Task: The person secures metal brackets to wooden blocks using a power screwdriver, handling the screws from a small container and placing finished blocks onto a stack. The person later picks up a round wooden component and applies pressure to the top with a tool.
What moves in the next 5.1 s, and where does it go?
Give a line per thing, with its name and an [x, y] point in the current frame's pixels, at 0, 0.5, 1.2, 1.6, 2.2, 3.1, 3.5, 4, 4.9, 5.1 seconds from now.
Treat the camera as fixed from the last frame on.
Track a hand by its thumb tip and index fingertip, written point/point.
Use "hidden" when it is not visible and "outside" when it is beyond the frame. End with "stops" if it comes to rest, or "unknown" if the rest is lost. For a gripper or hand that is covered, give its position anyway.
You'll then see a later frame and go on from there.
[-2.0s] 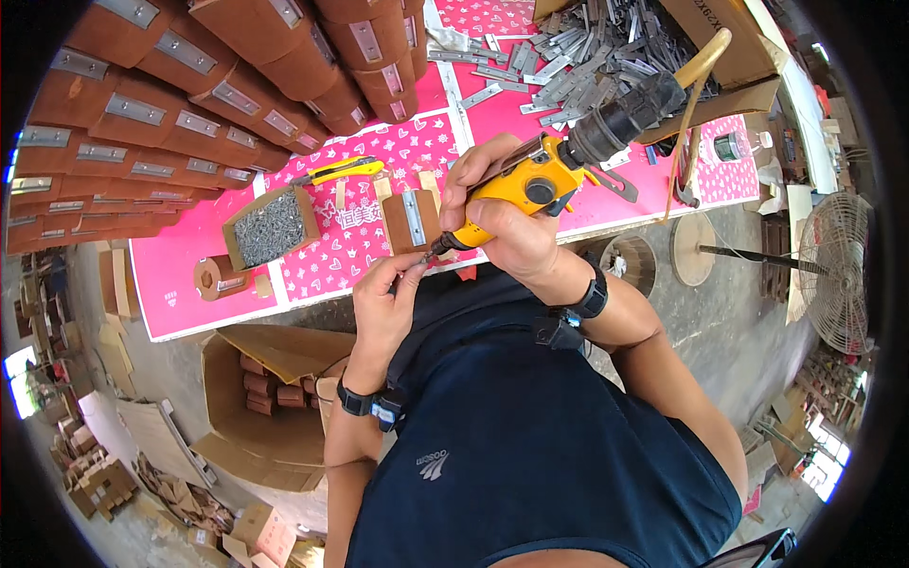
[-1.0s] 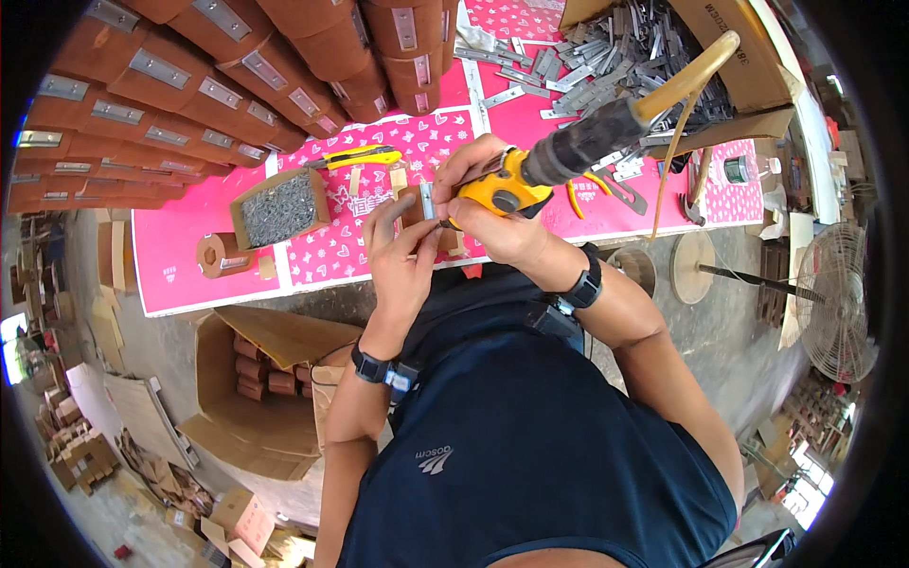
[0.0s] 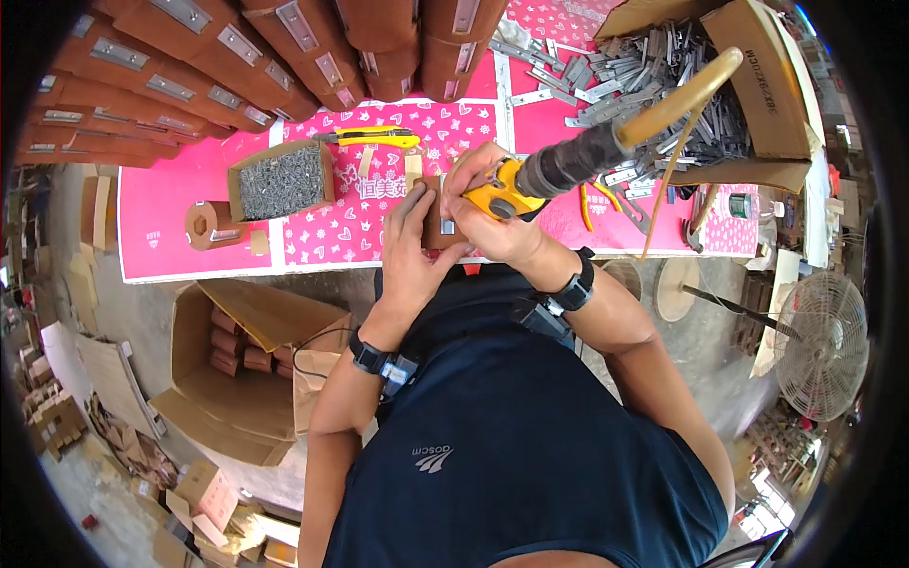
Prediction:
yellow power screwdriver: [514, 189] [586, 218] [573, 216] [618, 189] [600, 189] [588, 192] [538, 161] [518, 150] [511, 171] [586, 178]
round brown wooden block: [443, 214] [463, 211] [463, 211] [463, 211] [463, 211] [463, 211] [463, 211] [451, 207] stops
left hand: [466, 244]/[430, 188] [296, 176]/[286, 169] [282, 171]/[282, 170] [433, 233]/[431, 208] [446, 235]/[446, 216] [451, 237]/[450, 227] [445, 194]/[444, 181] [446, 204]/[438, 173] [459, 207]/[435, 168] [458, 213]/[432, 165]
right hand: [454, 201]/[460, 179] [543, 209]/[554, 192] [536, 211]/[546, 199] [576, 184]/[582, 161] [543, 196]/[550, 161] [526, 202]/[536, 169] [480, 166]/[489, 140] [463, 159]/[472, 132] [453, 181]/[463, 151] [517, 176]/[542, 148]

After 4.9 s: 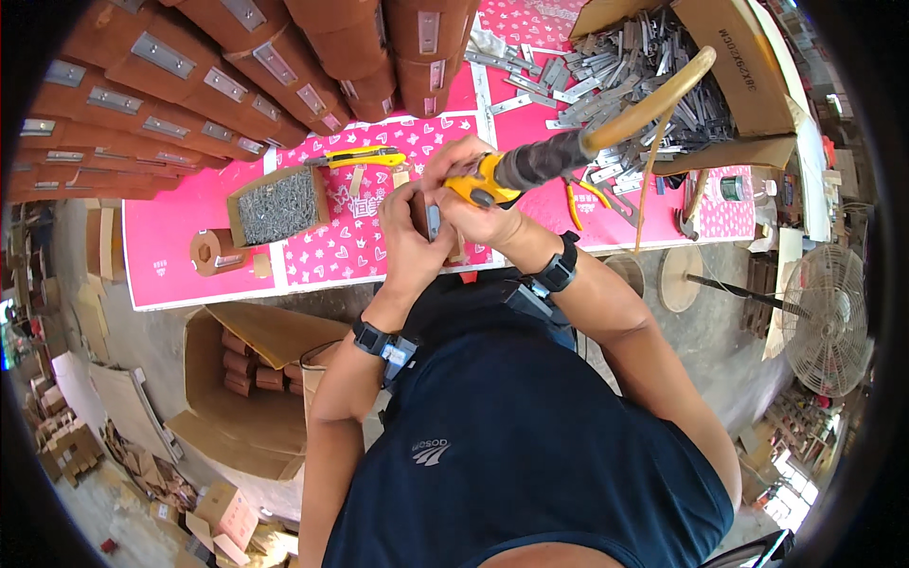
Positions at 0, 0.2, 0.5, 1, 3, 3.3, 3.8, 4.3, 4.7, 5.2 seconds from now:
yellow power screwdriver: [489, 179] [562, 178] [598, 198] [605, 207] [601, 213] [599, 214] [599, 211] [599, 209] [603, 207] [593, 209]
flat metal bracket: [491, 165] [491, 165] [491, 165] [491, 165] [426, 173] [422, 190] [423, 190] [428, 222] [437, 223] [439, 221]
left hand: [448, 217]/[421, 182] [447, 224]/[417, 179] [446, 251]/[449, 179] [422, 257]/[398, 183] [430, 172]/[426, 132] [423, 188]/[424, 158] [417, 187]/[415, 158] [425, 226]/[420, 191] [430, 265]/[429, 185] [435, 259]/[426, 183]
right hand: [434, 194]/[441, 164] [495, 184]/[515, 154] [558, 197]/[563, 183] [569, 201]/[577, 187] [567, 207]/[576, 195] [566, 207]/[574, 196] [562, 205]/[575, 191] stops

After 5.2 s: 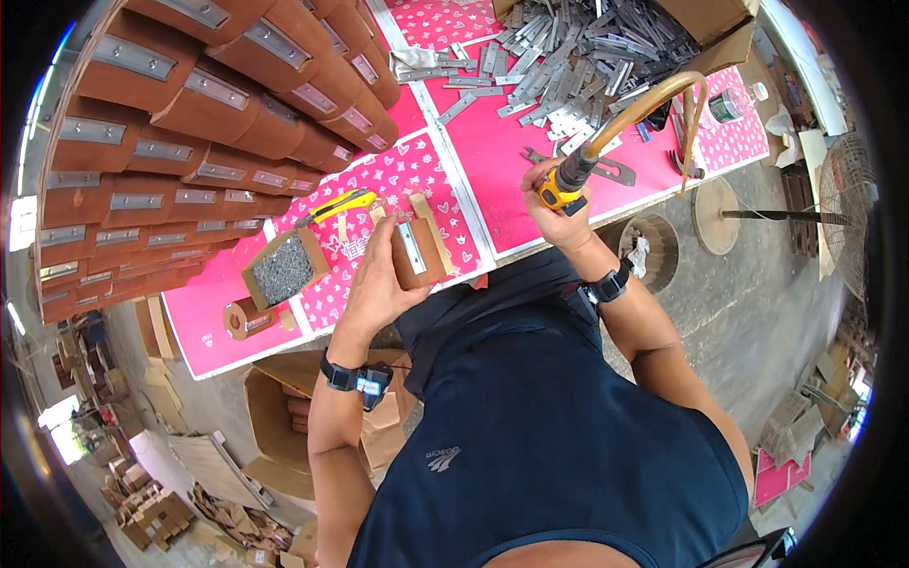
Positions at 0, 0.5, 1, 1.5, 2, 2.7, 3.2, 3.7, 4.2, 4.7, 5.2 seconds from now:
yellow power screwdriver: [564, 186] [555, 188] [561, 177] [568, 177] [566, 166] [488, 191] [487, 207] [470, 234] [431, 216] [432, 227] [419, 230]
left hand: [427, 280]/[395, 214] [428, 283]/[389, 217] [299, 262]/[291, 259] [276, 264]/[272, 264] [347, 274]/[354, 260] [424, 289]/[425, 279] [434, 290]/[429, 283] [428, 278]/[421, 269] [422, 259]/[415, 249] [440, 267]/[402, 232] [451, 275]/[397, 233]
right hand: [529, 193]/[532, 174] [520, 196]/[525, 177] [524, 186]/[527, 174] [531, 186]/[532, 171] [528, 180]/[526, 165] [443, 234]/[430, 200] [443, 246]/[431, 215] [418, 271]/[409, 244] [394, 247]/[383, 226] [397, 255]/[382, 234] [387, 259]/[381, 245]

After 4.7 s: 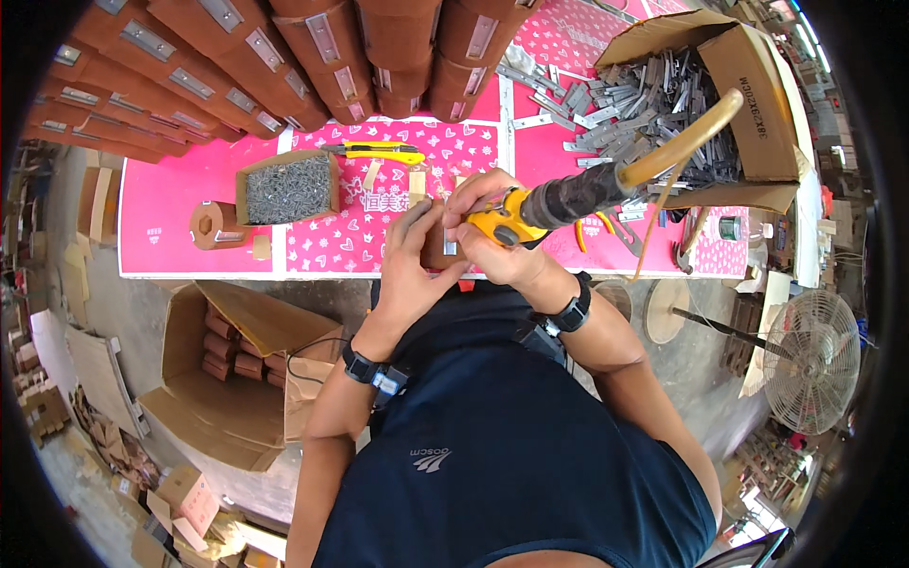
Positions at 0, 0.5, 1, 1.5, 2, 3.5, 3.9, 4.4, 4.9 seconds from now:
yellow power screwdriver: [514, 217] [502, 214] [570, 234] [569, 246] [562, 245] [583, 216] [611, 208] [606, 206] [592, 209]
flat metal bracket: [450, 241] [450, 244] [453, 226] stops
left hand: [462, 257]/[444, 207] [464, 268]/[435, 205] [453, 263]/[431, 208] [306, 193]/[292, 187] [296, 191]/[288, 183] [389, 218]/[389, 195] [443, 250]/[443, 242] [450, 255]/[449, 245] [455, 254]/[455, 244]
right hand: [460, 227]/[463, 200] [449, 228]/[454, 211] [504, 235]/[520, 212] [534, 232]/[545, 221] [528, 238]/[537, 226] [546, 217]/[551, 202] [563, 211]/[576, 182] [561, 209]/[569, 181] [538, 213]/[550, 183]

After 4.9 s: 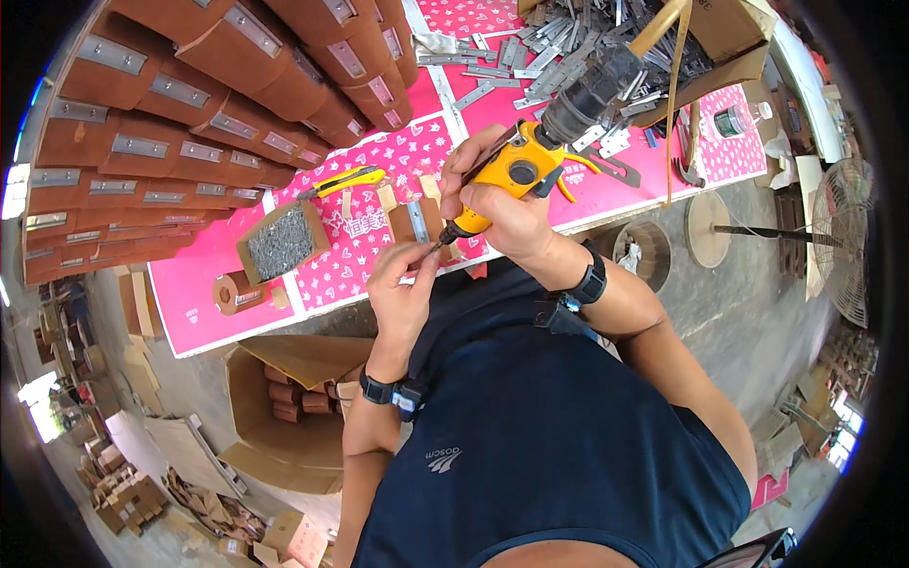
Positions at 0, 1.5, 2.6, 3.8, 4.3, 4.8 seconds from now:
yellow power screwdriver: [520, 165] [446, 165] [426, 181] [556, 184] [551, 191] [517, 133]
round brown wooden block: [418, 226] [418, 226] [411, 230] [420, 235] [421, 233] [430, 250]
left hand: [434, 251]/[430, 242] [422, 217]/[417, 206] [438, 224]/[396, 194] [416, 272]/[384, 207] [411, 263]/[383, 203] [437, 274]/[393, 228]
right hand: [467, 191]/[463, 158] [412, 193]/[405, 167] [399, 203]/[396, 185] [518, 191]/[523, 173] [514, 196]/[519, 178] [496, 150]/[499, 129]

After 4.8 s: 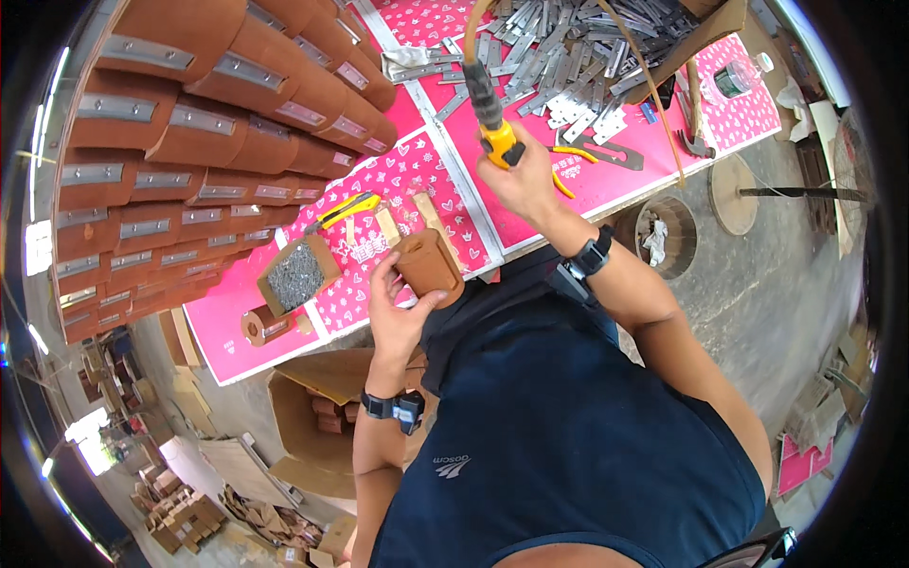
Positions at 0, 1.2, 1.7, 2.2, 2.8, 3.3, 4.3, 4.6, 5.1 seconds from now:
yellow power screwdriver: [497, 138] [452, 120] [462, 123] [482, 134] stops
round brown wooden block: [429, 268] [418, 283] [422, 281] [418, 281] [415, 279] [417, 253] [422, 239] [423, 236] [423, 231]
wooden-handled hammer: [696, 114] [696, 114] [696, 114] [696, 114] [693, 108] [734, 118] [449, 212] [445, 236] [476, 180]
left hand: [442, 288]/[395, 249] [436, 304]/[397, 288] [436, 300]/[395, 292] [436, 303]/[393, 277] [426, 303]/[396, 245] [451, 257]/[386, 233] [449, 246]/[391, 223] stops
right hand: [482, 158]/[482, 135] [455, 131]/[461, 103] [463, 143]/[473, 106] [492, 172]/[504, 129] [703, 130]/[706, 110] [722, 144]/[728, 137] [513, 301]/[492, 250] [508, 293]/[486, 237] [509, 283]/[496, 217]

